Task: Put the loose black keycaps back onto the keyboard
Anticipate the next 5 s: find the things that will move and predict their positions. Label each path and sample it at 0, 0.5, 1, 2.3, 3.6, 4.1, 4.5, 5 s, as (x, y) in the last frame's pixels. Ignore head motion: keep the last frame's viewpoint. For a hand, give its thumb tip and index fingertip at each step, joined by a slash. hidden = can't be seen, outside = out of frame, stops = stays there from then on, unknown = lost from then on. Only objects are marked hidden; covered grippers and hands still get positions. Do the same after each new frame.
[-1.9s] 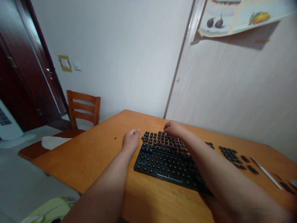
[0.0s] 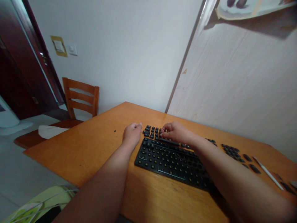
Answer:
black keycap: (163, 131) (158, 145) stops
right hand: (162, 136)/(162, 136) (160, 149)/(159, 147) (159, 148)/(158, 146) (159, 148)/(159, 146) (158, 148)/(160, 149) (163, 146)/(160, 147) (164, 151)/(157, 149) (164, 151)/(157, 149)

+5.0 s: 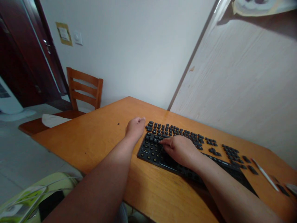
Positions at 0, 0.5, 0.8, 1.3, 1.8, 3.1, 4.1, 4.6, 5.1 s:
black keycap: hidden hidden hidden (167, 124) (167, 124) (167, 123) (164, 142) stops
right hand: (166, 146)/(159, 144) (167, 145)/(160, 144) (176, 129)/(172, 130) (170, 124)/(170, 124) (168, 125)/(167, 124) (169, 124)/(169, 124) (166, 145)/(165, 144) stops

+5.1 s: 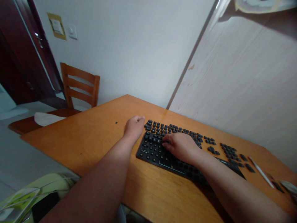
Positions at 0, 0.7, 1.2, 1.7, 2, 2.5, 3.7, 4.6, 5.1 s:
right hand: (165, 144)/(164, 144) (164, 143)/(167, 146) (164, 142)/(166, 147) (167, 146)/(165, 146) (167, 146)/(164, 143) (165, 146)/(164, 142) (169, 149)/(163, 145) (166, 148)/(159, 142) (164, 146)/(158, 142)

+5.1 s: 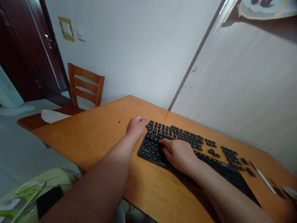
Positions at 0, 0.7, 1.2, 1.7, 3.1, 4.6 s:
left hand: (146, 117)/(145, 124) (146, 118)/(145, 125) (146, 118)/(146, 125) (145, 117)/(145, 124) (135, 112)/(137, 115) (138, 111)/(141, 115)
right hand: (165, 146)/(159, 142) (162, 146)/(155, 139) (160, 147)/(151, 137) (168, 145)/(161, 141) (201, 173)/(201, 180) (174, 127)/(174, 127)

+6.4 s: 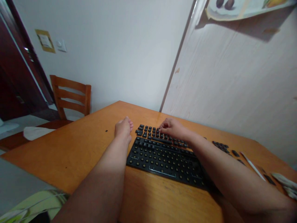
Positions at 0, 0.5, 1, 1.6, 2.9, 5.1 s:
black keycap: (159, 129) (159, 146) (158, 147) stops
right hand: (161, 131)/(162, 135) (160, 148)/(160, 148) (159, 149)/(160, 149) (159, 149)/(159, 149) (158, 148)/(160, 152) (164, 151)/(157, 152)

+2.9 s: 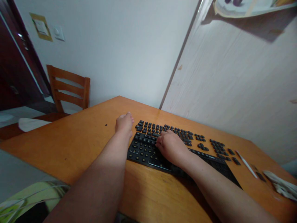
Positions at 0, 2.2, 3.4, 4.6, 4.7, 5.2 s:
right hand: (157, 144)/(159, 148) (163, 147)/(157, 147) (166, 125)/(167, 125) (165, 127)/(166, 127) (165, 127)/(166, 127) (166, 130)/(165, 131)

